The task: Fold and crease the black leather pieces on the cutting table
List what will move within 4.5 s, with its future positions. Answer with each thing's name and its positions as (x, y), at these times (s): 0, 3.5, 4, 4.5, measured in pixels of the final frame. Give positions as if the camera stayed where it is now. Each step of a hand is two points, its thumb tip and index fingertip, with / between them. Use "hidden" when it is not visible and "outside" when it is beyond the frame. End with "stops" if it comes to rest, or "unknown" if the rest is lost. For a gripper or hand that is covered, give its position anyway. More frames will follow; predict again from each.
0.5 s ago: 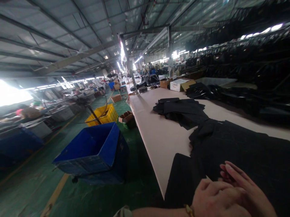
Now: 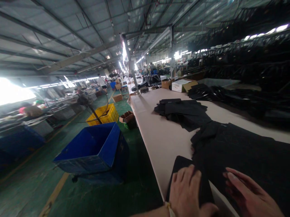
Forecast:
black leather piece: (193, 178) (183, 163) (180, 164) (179, 161)
left hand: (219, 209)/(202, 175) (180, 158)/(175, 146) (192, 170)/(177, 150) (183, 173)/(176, 161)
right hand: (229, 177)/(226, 172) (221, 214)/(216, 205) (220, 215)/(215, 207) (218, 216)/(214, 208)

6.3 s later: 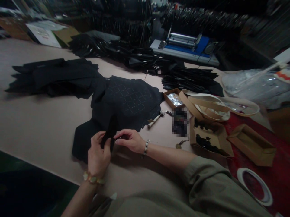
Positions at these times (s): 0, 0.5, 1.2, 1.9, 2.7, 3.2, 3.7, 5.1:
black leather piece: (93, 131) (97, 130) (96, 130) (104, 126) (102, 127) (102, 127) (102, 128) (102, 130)
left hand: (110, 139)/(104, 131) (113, 142)/(116, 136) (113, 143)/(114, 139) (116, 142)/(104, 127) (115, 134)/(118, 132) (114, 134)/(119, 132) (114, 134)/(119, 132) (113, 146)/(117, 140)
right hand: (114, 143)/(114, 138) (115, 144)/(117, 138) (115, 144)/(117, 138) (116, 138)/(116, 134) (116, 136)/(119, 134) (116, 138)/(118, 137) (116, 137)/(118, 136) (119, 141)/(118, 142)

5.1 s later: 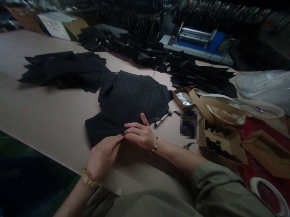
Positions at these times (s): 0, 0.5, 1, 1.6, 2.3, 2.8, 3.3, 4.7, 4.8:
black leather piece: (111, 125) (110, 125) (109, 126) (110, 129) (114, 129) (95, 93) (79, 64) stops
black leather piece: (134, 96) (134, 96) (134, 96) (134, 96) (134, 96) (134, 96) (130, 97) (129, 93) (127, 95)
left hand: (120, 142)/(124, 137) (118, 144)/(121, 139) (118, 148)/(119, 150) (118, 152)/(118, 153) (115, 149)/(118, 148) unknown
right hand: (126, 138)/(125, 138) (124, 141)/(125, 140) (124, 146)/(125, 145) (122, 151)/(124, 146) (122, 151)/(123, 144) (132, 141)/(127, 140) unknown

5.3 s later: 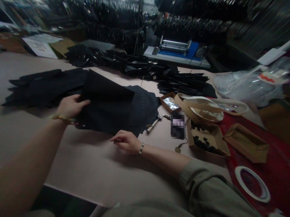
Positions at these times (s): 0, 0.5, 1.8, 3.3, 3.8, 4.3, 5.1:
black leather piece: (106, 104) (95, 114) (99, 142) (99, 142) (98, 142) (97, 138) (95, 140)
left hand: (88, 102)/(85, 101) (80, 129)/(86, 119) (112, 145)/(113, 142) (115, 141)/(108, 132) (113, 141)/(112, 138) (110, 139)/(111, 137) (111, 139)/(114, 138)
right hand: (114, 143)/(110, 142) (114, 143)/(108, 140) (115, 142)/(117, 140) stops

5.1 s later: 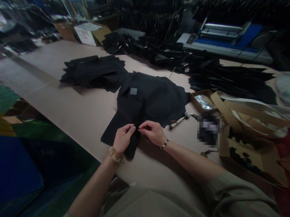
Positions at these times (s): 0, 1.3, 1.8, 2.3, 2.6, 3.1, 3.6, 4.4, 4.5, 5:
black leather piece: (123, 124) (123, 122) (124, 120) (134, 119) (121, 99) (105, 74) stops
black leather piece: (150, 95) (150, 95) (150, 95) (150, 95) (150, 95) (148, 99) (148, 100) (140, 100) stops
left hand: (136, 126)/(137, 126) (137, 132)/(141, 130) (138, 132)/(139, 130) (129, 118)/(129, 120) unknown
right hand: (138, 129)/(139, 128) (142, 130)/(141, 131) (143, 131)/(142, 131) (157, 126)/(156, 118) (215, 128)/(214, 120) (239, 135)/(235, 131) (230, 142)/(231, 139) (226, 137)/(224, 135) (219, 139)/(217, 137) (220, 137)/(213, 137)

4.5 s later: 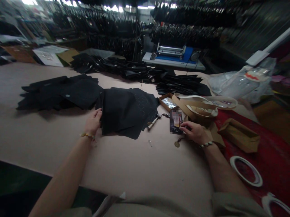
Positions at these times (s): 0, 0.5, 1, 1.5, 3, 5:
black leather piece: (116, 110) (115, 110) (113, 110) (114, 110) (114, 110) outside
left hand: (101, 112)/(102, 109) (104, 117)/(103, 112) (105, 117)/(104, 113) (105, 117)/(104, 113) (106, 118)/(104, 113) outside
right hand: (182, 127)/(181, 126) (182, 125)/(179, 127) (180, 131)/(178, 132) (182, 126)/(183, 128) (180, 126)/(184, 126) unknown

